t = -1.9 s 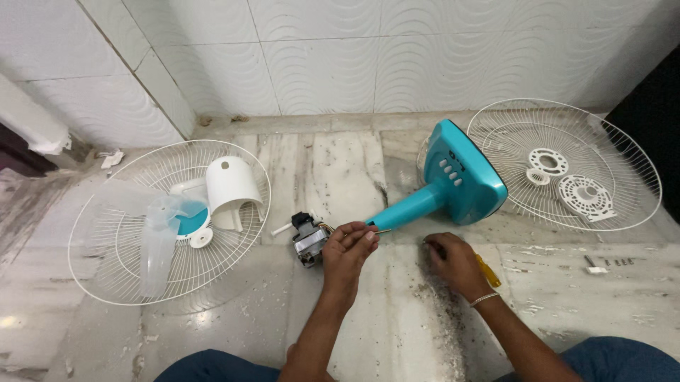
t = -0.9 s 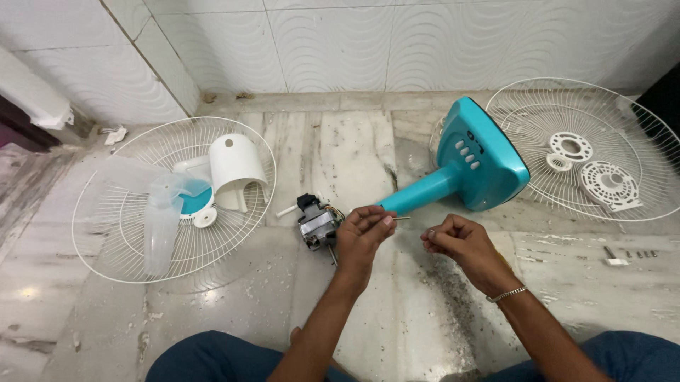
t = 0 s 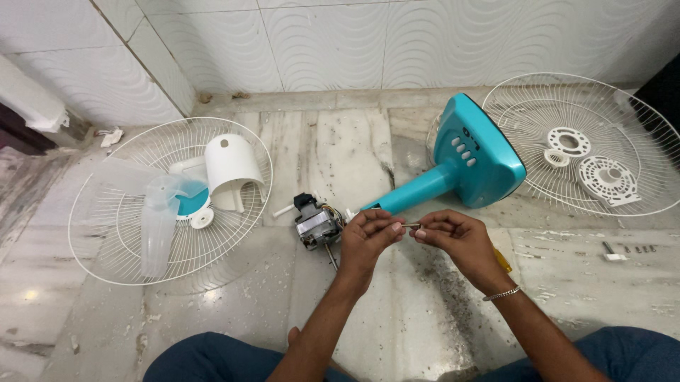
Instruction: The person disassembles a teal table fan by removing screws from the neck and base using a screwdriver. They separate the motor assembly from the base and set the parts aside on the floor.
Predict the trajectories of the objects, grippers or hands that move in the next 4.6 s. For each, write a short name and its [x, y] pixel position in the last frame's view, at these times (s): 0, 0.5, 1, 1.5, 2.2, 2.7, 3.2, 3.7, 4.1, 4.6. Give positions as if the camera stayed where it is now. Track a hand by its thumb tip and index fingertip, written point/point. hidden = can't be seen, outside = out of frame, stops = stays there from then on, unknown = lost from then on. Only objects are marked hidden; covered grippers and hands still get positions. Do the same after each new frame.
right hand: [424, 234]/[422, 223] [425, 231]/[421, 219] [429, 223]/[421, 228] [429, 228]/[424, 222] [435, 220]/[425, 222] [432, 228]/[428, 219] [429, 231]/[426, 221] [435, 217]/[422, 223] [419, 235]/[417, 221] [418, 234]/[412, 225]

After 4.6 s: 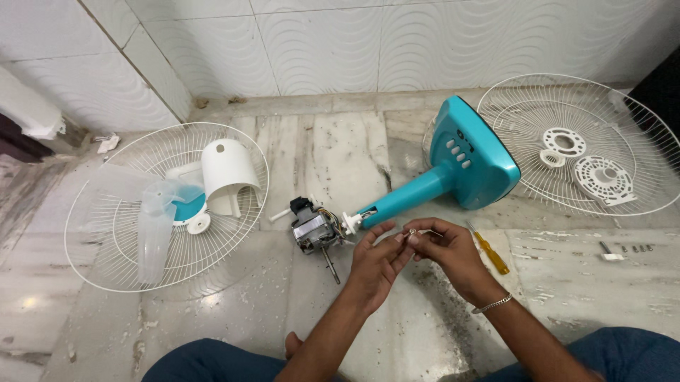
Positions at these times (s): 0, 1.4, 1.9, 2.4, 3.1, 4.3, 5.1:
teal fan base with neck: [459, 167] [459, 167] [459, 167] [459, 167] [459, 167] [459, 167] [430, 143]
grey fan motor assembly: [311, 229] [308, 230] [309, 230] [309, 232] [309, 233] [309, 215] [299, 216]
long metal bolt: [416, 232] [648, 202] outside [671, 234] [604, 251] stops
left hand: [396, 234]/[392, 223] [376, 229]/[370, 198] [387, 239]/[368, 201] [388, 244]/[370, 206] [388, 247]/[371, 208] [325, 226]/[302, 197] [322, 236]/[290, 194]
right hand: [414, 238]/[408, 229] [606, 229]/[616, 227] [643, 240]/[649, 241] [586, 246]/[592, 240] [593, 238]/[602, 239] [507, 187]/[533, 151] [463, 169]/[486, 134]

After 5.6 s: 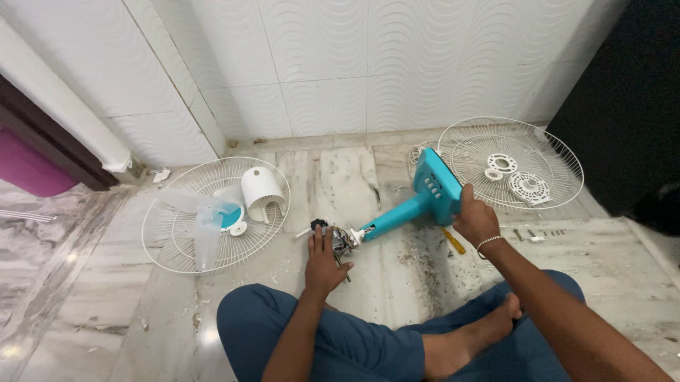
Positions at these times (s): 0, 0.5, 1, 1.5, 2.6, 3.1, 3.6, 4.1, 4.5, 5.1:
teal fan base with neck: [429, 195] [436, 216] [434, 222] [437, 221] [448, 215] stops
grey fan motor assembly: [333, 240] [334, 254] [335, 259] [336, 252] [336, 228] [341, 224] [342, 225] [340, 221] stops
yellow-handled screwdriver: [454, 241] [454, 241] [454, 241] [454, 241] [454, 241] [454, 241] [454, 241] [455, 258] [458, 258] [433, 241]
left hand: [351, 266]/[328, 227] [344, 282]/[330, 241] [339, 284]/[331, 246] [339, 279]/[332, 237] [341, 248]/[316, 225] [343, 248]/[327, 240] [333, 244]/[326, 238] [341, 237]/[335, 230] [341, 238]/[339, 232] [352, 237]/[349, 233]
right hand: [455, 215]/[466, 196] [463, 239]/[475, 211] [463, 241]/[472, 216] [461, 246]/[475, 225] [460, 241]/[477, 229] [462, 241]/[477, 226] [477, 238]/[489, 233] [459, 273]/[462, 271] [466, 274]/[467, 267] [431, 255]/[436, 245]

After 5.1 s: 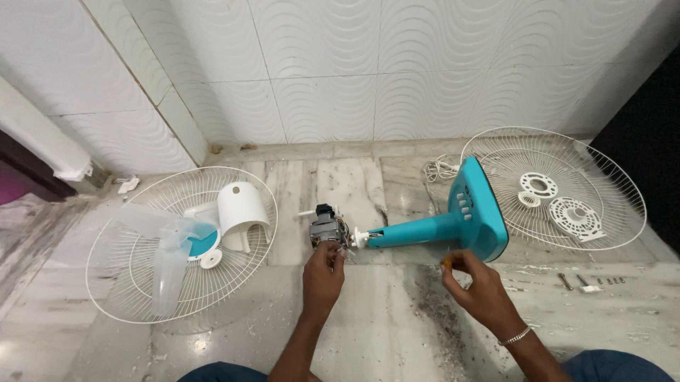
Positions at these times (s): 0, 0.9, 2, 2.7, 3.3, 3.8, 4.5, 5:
teal fan base with neck: [465, 219] [463, 224] [501, 253] [492, 249] [491, 247] [485, 250] [458, 222] [405, 246]
grey fan motor assembly: [326, 230] [323, 229] [308, 226] [321, 235] [315, 234] [299, 208] [284, 204] [293, 198]
yellow-handled screwdriver: [448, 263] [400, 240] [431, 255] [430, 258] [429, 259] [419, 257] [413, 239] [419, 232]
left hand: [342, 253]/[338, 247] [364, 254]/[359, 222] [338, 238]/[327, 228] [325, 262]/[300, 249] [301, 249]/[305, 255] [286, 227]/[300, 242] [282, 233]/[286, 232] [291, 225]/[299, 226]
right hand: [443, 274]/[449, 261] [399, 254]/[396, 219] [420, 249]/[428, 230] [411, 251]/[420, 223] [409, 253]/[417, 225] [408, 250]/[414, 222] [400, 227]/[405, 198] [392, 220]/[412, 198]

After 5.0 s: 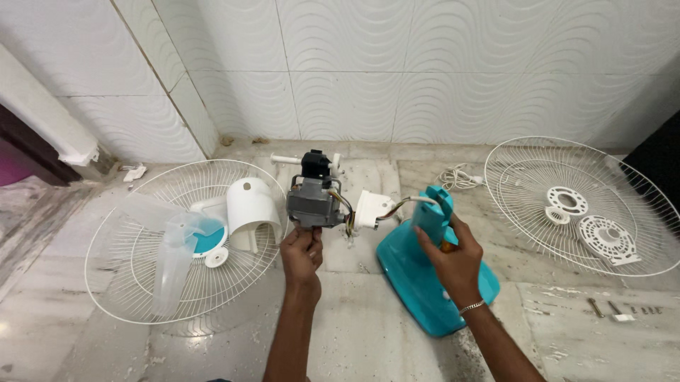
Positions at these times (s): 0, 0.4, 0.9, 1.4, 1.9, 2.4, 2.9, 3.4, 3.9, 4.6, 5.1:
teal fan base with neck: [430, 260] [419, 252] [424, 254] [423, 252] [428, 240] [465, 218] [484, 204] [467, 225] [465, 227] [460, 231] [449, 234]
grey fan motor assembly: [313, 201] [333, 194] [323, 182] [329, 187] [306, 183] [304, 186] [316, 196] [316, 210] [324, 217] [324, 214] [329, 207]
yellow-handled screwdriver: [447, 246] [445, 228] [494, 254] [471, 274] [497, 265] [535, 258] [548, 261] [537, 260] [540, 257] [541, 258] [527, 263]
left hand: [310, 229]/[319, 231] [325, 218]/[341, 231] [320, 210]/[334, 221] [322, 213]/[336, 225] [301, 209]/[318, 221] [301, 210]/[315, 219] [314, 220]/[328, 229] [312, 228]/[327, 239] [318, 234]/[333, 244] [318, 232]/[333, 241] [323, 225]/[339, 238]
right hand: [418, 232]/[442, 209] [414, 219]/[440, 211] [466, 254]/[476, 249] [439, 288]/[469, 278] [462, 266]/[473, 264] [494, 242]/[529, 238] [511, 238]/[550, 241] [500, 244]/[535, 246] [502, 243]/[533, 242] [501, 248]/[521, 246] [493, 255]/[503, 255]

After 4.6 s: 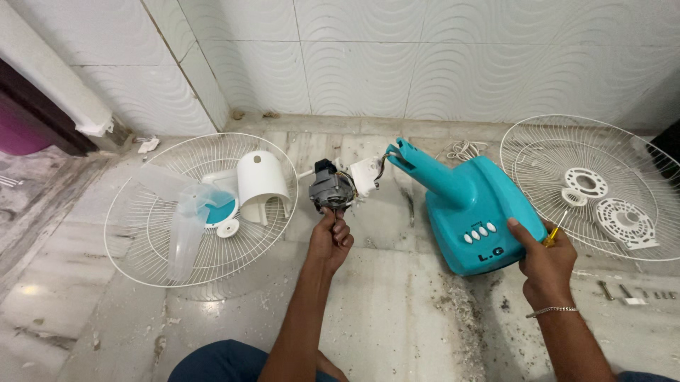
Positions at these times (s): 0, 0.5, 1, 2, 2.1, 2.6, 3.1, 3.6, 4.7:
teal fan base with neck: [470, 207] [457, 211] [437, 215] [487, 195] [488, 196] [486, 198] [484, 199] [483, 200] [479, 203]
grey fan motor assembly: [331, 188] [336, 180] [331, 175] [325, 195] [326, 197] [330, 204] stops
yellow-handled screwdriver: [551, 236] [537, 241] [504, 247] [551, 237] [551, 237] [545, 238] [547, 235] [543, 234] [547, 229]
left hand: [324, 206]/[340, 215] [330, 198]/[345, 211] [327, 195]/[342, 207] [320, 210]/[333, 221] [321, 211]/[333, 222] [323, 216]/[335, 227] [325, 221]/[340, 231] [334, 225]/[337, 238] [306, 234]/[300, 224]
right hand: [511, 225]/[531, 223] [501, 232]/[512, 232] [477, 238]/[483, 248] [514, 217]/[546, 213] [513, 218]/[542, 211] [507, 218]/[539, 206] [507, 218]/[534, 218] [504, 218]/[535, 212] [507, 219]/[539, 219]

